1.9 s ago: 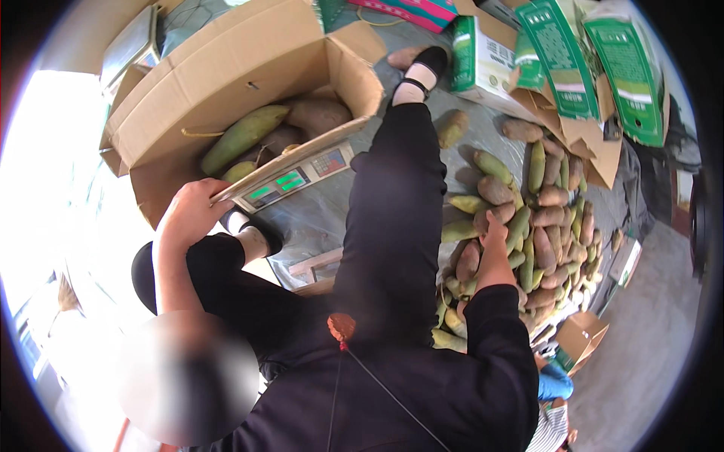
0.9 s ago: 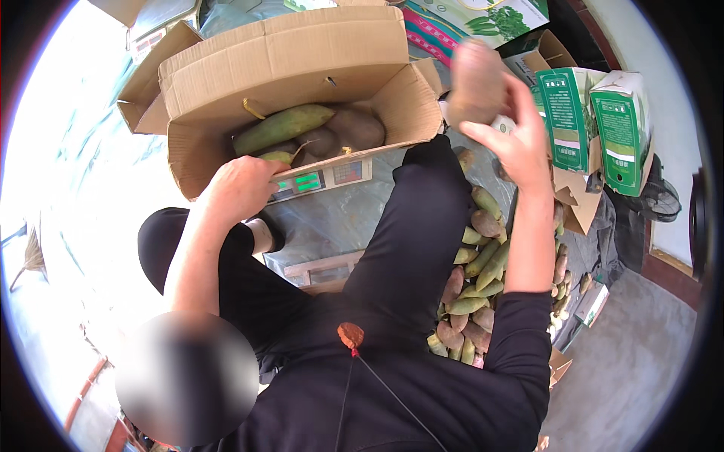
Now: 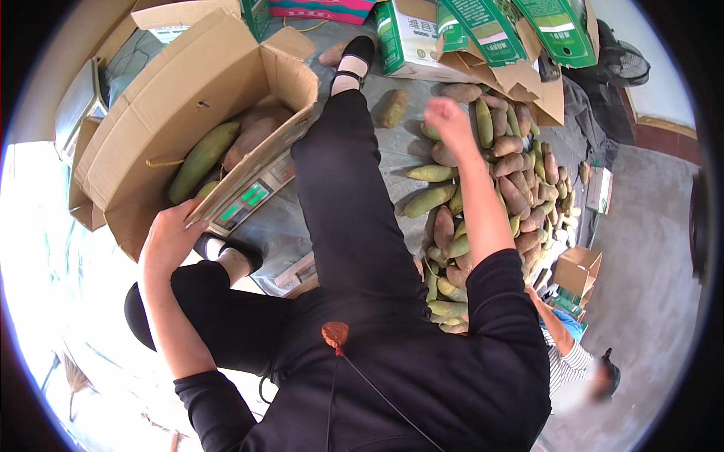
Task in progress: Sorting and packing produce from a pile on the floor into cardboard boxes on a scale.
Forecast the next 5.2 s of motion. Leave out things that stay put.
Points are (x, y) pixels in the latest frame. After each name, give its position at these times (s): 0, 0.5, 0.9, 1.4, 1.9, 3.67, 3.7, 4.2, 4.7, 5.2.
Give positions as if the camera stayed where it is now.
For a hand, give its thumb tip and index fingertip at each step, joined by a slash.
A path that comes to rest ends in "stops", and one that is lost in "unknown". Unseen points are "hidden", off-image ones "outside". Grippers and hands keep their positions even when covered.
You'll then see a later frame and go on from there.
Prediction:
mottled yellow-brown radish: (394, 108) (394, 108) (394, 108) (401, 108) (369, 32) (250, 111) stops
long green radish: (477, 183) (477, 183) (477, 183) (477, 183) (477, 183) (475, 187) (476, 187) (479, 182) (451, 119) (232, 104)
left hand: (203, 224)/(203, 202) (204, 235)/(202, 207) (205, 236)/(202, 208) (207, 233)/(206, 205) (206, 228)/(206, 206) (194, 232)/(191, 211) (195, 232)/(191, 211) (198, 234)/(193, 215) (190, 238)/(192, 224) (188, 240)/(191, 229)
right hand: (425, 113)/(428, 105) (409, 152)/(411, 152) (392, 113)/(409, 119) (401, 120)/(408, 120) (393, 66)/(408, 21) (467, 214)/(479, 211) (471, 212)/(486, 208) (466, 198)/(479, 193) (449, 151)/(454, 132) (259, 116)/(230, 80)

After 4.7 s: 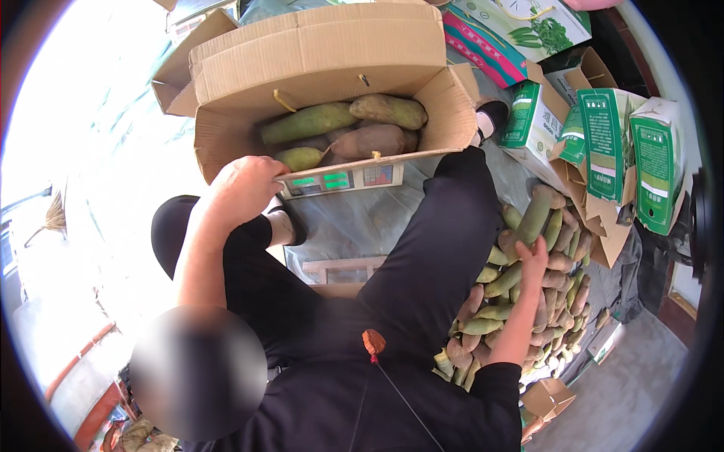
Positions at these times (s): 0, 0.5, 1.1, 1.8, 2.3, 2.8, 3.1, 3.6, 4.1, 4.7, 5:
cardboard box with raised flaps: (328, 107) (328, 107) (328, 107) (328, 107) (328, 107) (328, 107) (328, 107) (328, 107) (330, 101) (343, 98) (337, 91)
long green radish: (534, 218) (391, 96) (309, 125) stops
left hand: (273, 186)/(281, 174) (270, 186)/(277, 178) (282, 190)/(282, 171) (290, 188)/(294, 153) (284, 184)/(295, 152) (283, 175)/(290, 148) (291, 179)/(290, 148) (298, 183)/(299, 151) (216, 92)/(216, 98) (244, 126)/(231, 137) (233, 134)/(222, 148)
right hand: (519, 245)/(531, 230) (428, 133)/(420, 83) (404, 113)/(399, 83) (501, 295)/(502, 292) (463, 314)/(463, 312) (478, 306)/(479, 303) (491, 315)/(492, 305) (487, 314)/(488, 304) (513, 216)/(512, 211) (454, 115)/(474, 130) (456, 107)/(474, 128)

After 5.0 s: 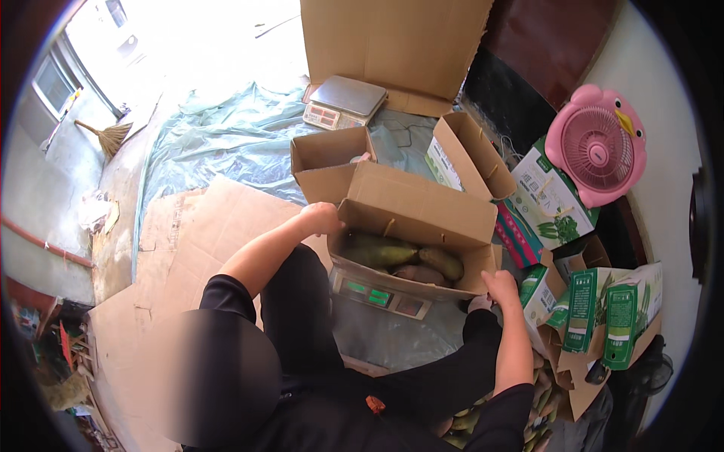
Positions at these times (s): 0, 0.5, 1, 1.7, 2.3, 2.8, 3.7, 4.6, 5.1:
cardboard box with raised flaps: (414, 235) (399, 218) (255, 226) (210, 358) (191, 327) stops
green and white box with yellow handles: (630, 314) (630, 314) (630, 314) (630, 314) (630, 314) (630, 314) (629, 307) (608, 308) (525, 243)
left hand: (343, 227)/(326, 230) (321, 219)/(307, 227) (204, 259)/(204, 261) (184, 383)/(186, 389) (177, 261)/(174, 262) (332, 187)/(336, 182) (386, 241)/(389, 238) (398, 240)/(401, 236) (393, 205)/(396, 193)
right hand: (484, 273)/(491, 289) (475, 246)/(486, 253) (326, 222)/(341, 218) (248, 313)/(255, 309) (398, 222)/(399, 222) (601, 326)/(601, 324) (627, 347)/(619, 348) (626, 353)/(632, 342) (543, 310)/(543, 308)

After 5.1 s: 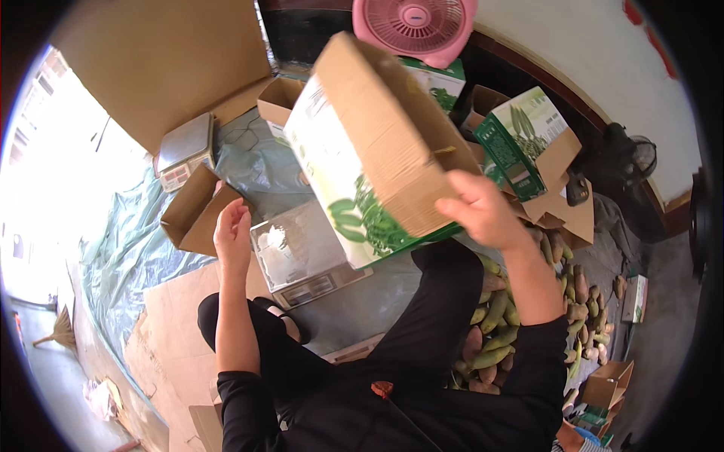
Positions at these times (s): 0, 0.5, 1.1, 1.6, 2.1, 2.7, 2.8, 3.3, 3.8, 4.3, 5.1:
green and white box with yellow handles: (379, 153) (292, 226) (300, 228) (303, 235) stops
thick green radish: hidden hidden hidden (495, 348) (495, 348) (495, 348) (496, 350) (483, 322) (402, 199) (285, 253) (293, 243)
left hand: (248, 215)/(243, 203) (287, 245)/(280, 227) (286, 273)/(294, 260) (275, 267)/(276, 254) (280, 279)/(281, 268) (290, 279)/(291, 268) (290, 281)/(293, 269) (291, 282)/(294, 273) (294, 283)/(298, 272) (291, 278)/(297, 275) (287, 278)/(290, 266)
right hand: (441, 204)/(442, 200) (374, 232)/(364, 234) (453, 219)/(450, 211) (416, 350)/(418, 350) (467, 342)/(468, 335) (478, 371)/(475, 360) (480, 371)/(476, 360) (495, 325)/(503, 309) (416, 211)/(416, 165) (299, 266)/(295, 253) (475, 255)/(475, 250)

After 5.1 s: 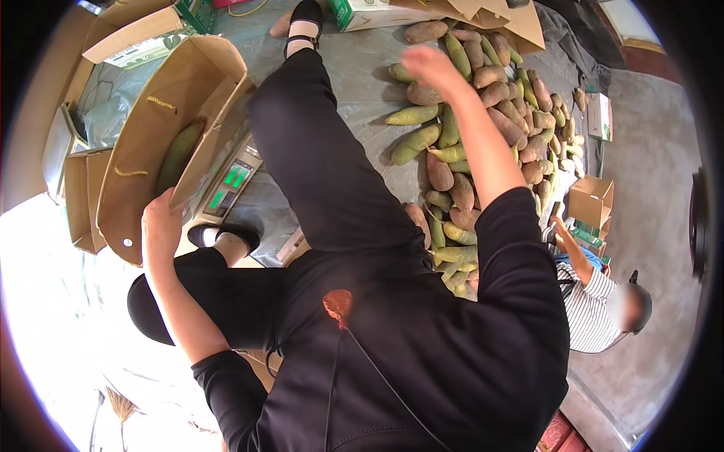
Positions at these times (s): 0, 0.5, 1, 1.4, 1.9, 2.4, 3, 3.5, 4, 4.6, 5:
green radish with pale tip: hidden hidden (468, 144) (426, 63) (210, 57) (209, 102) (211, 139) stops
long yellow-green radish: (415, 144) (415, 144) (415, 144) (415, 144) (415, 144) (415, 144) (415, 144) (420, 144) (410, 149) (334, 22) (171, 119)
right hand: (401, 64)/(400, 59) (426, 157)/(429, 151) (477, 124)/(471, 125) (467, 28)/(452, 38) (134, 30)/(140, 44) (151, 159)/(153, 143) (427, 127)/(428, 127) (408, 146)/(420, 158) (411, 170)/(415, 170) (366, 72)/(362, 34) (217, 87)/(175, 81)

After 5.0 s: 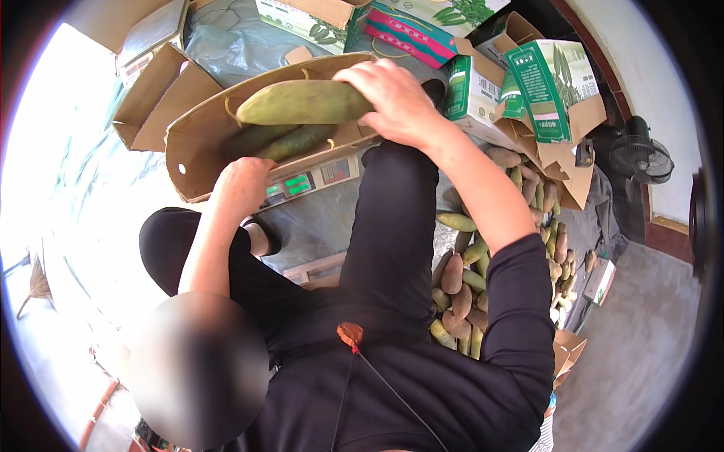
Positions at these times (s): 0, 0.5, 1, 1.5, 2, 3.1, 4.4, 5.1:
long yellow-green radish: (305, 103) (322, 113) stops
tapered pale green radish: (456, 221) (456, 221) (456, 220) (465, 228) (463, 227) (466, 229) (460, 238) (437, 241)
left hand: (266, 181)/(272, 169) (263, 179)/(268, 167) (261, 177)/(266, 160) (262, 181)/(269, 169) (256, 176)/(259, 166) (249, 175)/(254, 166) (254, 170)/(254, 162) (244, 174)/(243, 166)
right hand: (366, 112)/(342, 80) (450, 103)/(455, 85) (446, 223)/(454, 214) (439, 230)/(437, 226) (430, 239)/(428, 237) (432, 242)/(431, 240) (435, 247)/(440, 254) (424, 252)/(418, 253)

